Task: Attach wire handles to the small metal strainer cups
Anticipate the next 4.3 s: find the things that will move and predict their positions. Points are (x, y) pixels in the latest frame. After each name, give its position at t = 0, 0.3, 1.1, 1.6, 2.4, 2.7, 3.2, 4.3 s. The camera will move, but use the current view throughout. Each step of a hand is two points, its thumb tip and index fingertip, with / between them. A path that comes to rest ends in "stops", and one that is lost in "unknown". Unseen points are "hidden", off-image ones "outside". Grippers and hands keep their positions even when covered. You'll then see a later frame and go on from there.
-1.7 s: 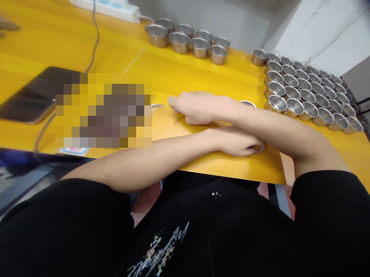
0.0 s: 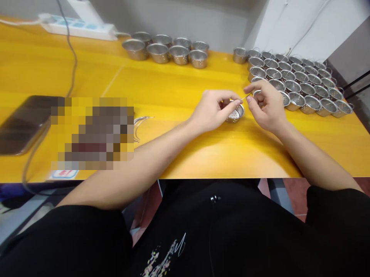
small perforated metal strainer cup: (235, 113) (235, 113) (229, 104) (231, 105) stops
thin curved wire handle: (245, 97) (244, 91) (243, 108) (241, 104) (243, 98) (243, 98) (243, 97) hidden
left hand: (244, 101)/(240, 107) (244, 93)/(237, 87) (230, 119)/(234, 97) (232, 121)/(237, 96) (234, 122)/(240, 97) stops
right hand: (241, 100)/(246, 98) (241, 91)/(248, 101) (247, 81)/(258, 106) (240, 95)/(247, 113) (243, 95)/(245, 110) (244, 95)/(246, 110) (241, 94)/(246, 109) (238, 97)/(251, 113)

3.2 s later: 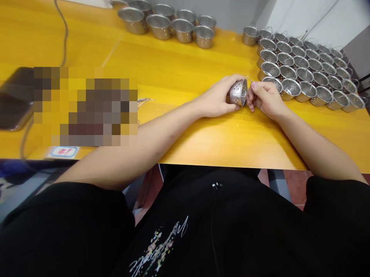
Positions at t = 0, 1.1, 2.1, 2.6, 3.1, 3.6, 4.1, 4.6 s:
right hand: (250, 78)/(252, 97) (246, 82)/(257, 101) (241, 82)/(259, 101) (242, 84)/(259, 104) (243, 87)/(245, 91) (239, 92)/(247, 86) (242, 85)/(246, 84) (246, 75)/(252, 98)

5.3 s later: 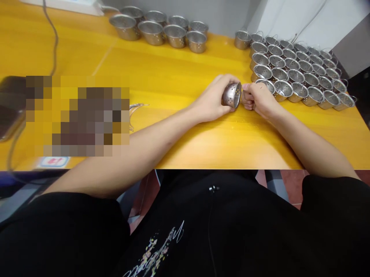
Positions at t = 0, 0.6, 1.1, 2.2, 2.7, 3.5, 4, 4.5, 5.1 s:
small perforated metal strainer cup: (232, 95) (232, 96) (232, 96) (233, 98) (233, 97) (226, 83) stops
left hand: (235, 110)/(239, 86) (230, 110)/(239, 88) (230, 109)/(238, 88) (228, 113)/(242, 88) (236, 113)/(242, 88) (239, 98)/(236, 71) (240, 94)/(238, 75) (241, 96)/(238, 79) (245, 94)/(237, 81)
right hand: (239, 70)/(252, 93) (236, 82)/(250, 104) (238, 84)/(250, 105) (236, 89)/(246, 109) (236, 89)/(248, 109) (244, 88)/(240, 103) (237, 94)/(233, 113) (239, 94)/(233, 111) (234, 102)/(229, 113)

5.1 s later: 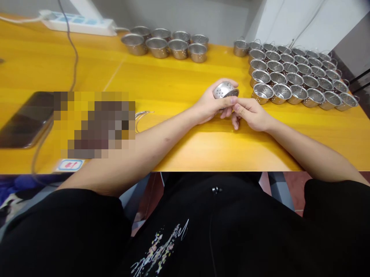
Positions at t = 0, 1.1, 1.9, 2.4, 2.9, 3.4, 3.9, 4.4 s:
left hand: (242, 98)/(236, 86) (238, 106)/(236, 89) (240, 106)/(234, 88) (240, 104)/(232, 88) (240, 97)/(231, 86) (240, 96)/(231, 86) (239, 96)/(229, 86) (239, 89)/(227, 83)
right hand: (232, 106)/(229, 117) (226, 113)/(224, 122) (224, 115)/(223, 123) (225, 111)/(224, 122) (225, 105)/(223, 116) stops

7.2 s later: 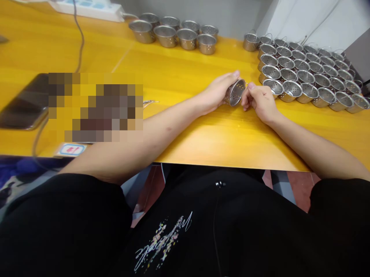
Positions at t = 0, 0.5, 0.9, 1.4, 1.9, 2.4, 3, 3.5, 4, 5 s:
left hand: (244, 57)/(241, 85) (246, 65)/(240, 84) (245, 65)/(241, 86) (244, 70)/(240, 86) (242, 69)/(241, 85) (237, 67)/(242, 89) (242, 70)/(242, 88) (245, 73)/(242, 90) (247, 76)/(242, 91) (252, 101)/(246, 86)
right hand: (254, 80)/(243, 105) (244, 88)/(243, 112) (241, 90)/(242, 112) (246, 90)/(244, 113) (244, 90)/(245, 113) (243, 91)/(249, 112) (242, 92)/(251, 112) (242, 92)/(251, 112) (242, 93)/(251, 112) (245, 94)/(241, 111)

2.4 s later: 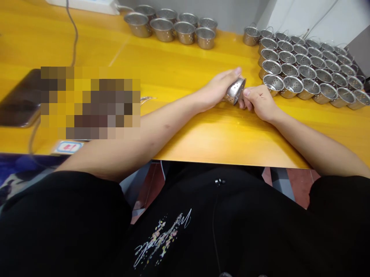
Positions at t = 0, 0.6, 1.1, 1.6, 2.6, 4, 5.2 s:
small perforated metal strainer cup: (235, 91) (235, 92) (235, 92) (235, 93) (234, 85) (232, 77) (234, 79)
left hand: (237, 62)/(242, 85) (242, 65)/(241, 84) (245, 68)/(242, 86) (247, 72)/(242, 87) (251, 97)/(245, 82) (255, 90)/(242, 72) (246, 96)/(243, 76)
right hand: (243, 87)/(248, 108) (242, 88)/(250, 109) (242, 88)/(251, 109) (242, 89)/(251, 109) (244, 89)/(240, 107) (236, 97)/(239, 109) (231, 98)/(240, 109)

